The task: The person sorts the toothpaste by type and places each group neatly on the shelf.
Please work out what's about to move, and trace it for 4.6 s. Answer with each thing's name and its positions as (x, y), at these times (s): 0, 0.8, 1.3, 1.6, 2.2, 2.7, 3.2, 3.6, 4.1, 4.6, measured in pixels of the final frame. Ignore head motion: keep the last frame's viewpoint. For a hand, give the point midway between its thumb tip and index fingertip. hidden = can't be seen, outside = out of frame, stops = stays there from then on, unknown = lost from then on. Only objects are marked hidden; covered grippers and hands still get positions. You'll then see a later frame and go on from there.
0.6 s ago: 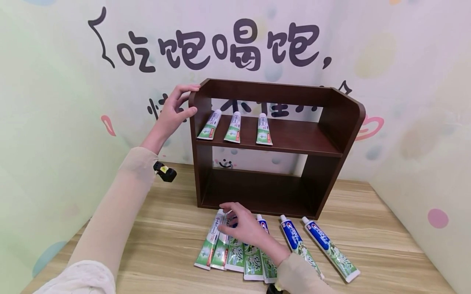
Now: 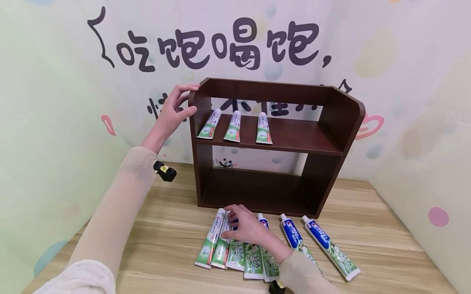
white and green toothpaste tube: (222, 242) (223, 240) (221, 240) (220, 240) (217, 239) (220, 227) (223, 225) (226, 225) (231, 221) (236, 218)
right hand: (222, 222) (223, 226) (217, 225) (214, 224) (213, 220) (218, 213) (221, 209) (225, 210) (229, 205) (233, 204)

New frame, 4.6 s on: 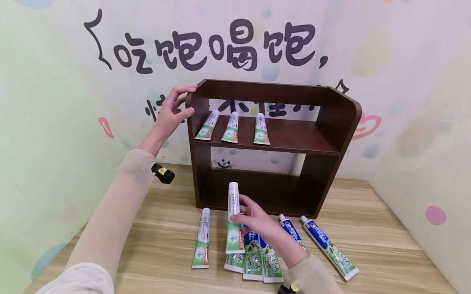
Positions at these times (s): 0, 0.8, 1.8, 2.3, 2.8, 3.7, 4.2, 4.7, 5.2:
white and green toothpaste tube: (234, 219) (238, 214) (257, 190) (267, 177) (276, 161) (288, 128) (291, 119) stops
right hand: (231, 205) (238, 205) (257, 185) (267, 170) (276, 155) (289, 123) (292, 113) stops

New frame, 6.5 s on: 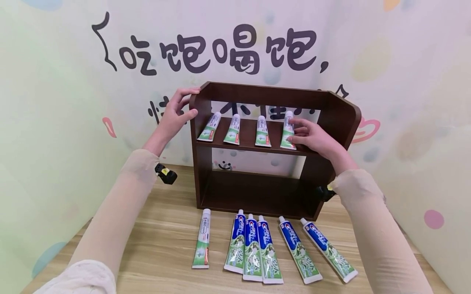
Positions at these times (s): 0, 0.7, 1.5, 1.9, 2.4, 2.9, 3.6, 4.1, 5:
right hand: (287, 129) (286, 132) (286, 132) (286, 132) (286, 132) (286, 132) (288, 129) (291, 121) (283, 116)

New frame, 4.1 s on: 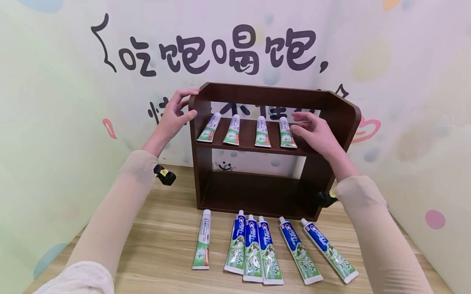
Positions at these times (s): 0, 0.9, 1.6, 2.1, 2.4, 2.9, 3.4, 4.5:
right hand: (290, 121) (283, 117) (271, 119) (260, 123) (252, 127) (237, 142) (228, 153) (216, 172)

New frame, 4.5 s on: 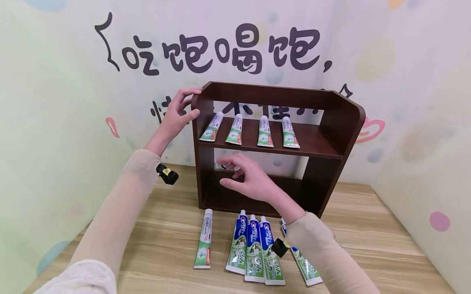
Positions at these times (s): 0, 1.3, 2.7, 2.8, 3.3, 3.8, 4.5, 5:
white and green toothpaste tube: (205, 240) (205, 240) (203, 240) (203, 240) (205, 240) (203, 234) (208, 224) (219, 217)
right hand: (218, 171) (206, 186) (201, 222) (200, 222) (202, 226) (201, 220) (209, 218) (220, 212)

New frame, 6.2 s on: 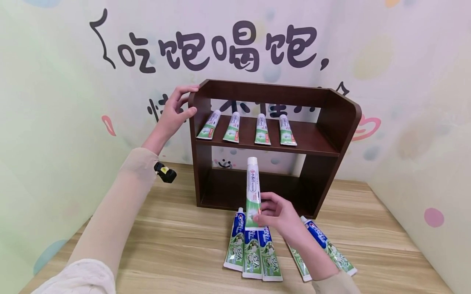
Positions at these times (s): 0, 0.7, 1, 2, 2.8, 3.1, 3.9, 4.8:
white and green toothpaste tube: (253, 194) (284, 171) (297, 161) (317, 141) (319, 140) (319, 140) (318, 141) (316, 138)
right hand: (253, 206) (285, 184) (296, 174) (317, 150) (320, 150) (323, 148) (321, 150) (317, 147)

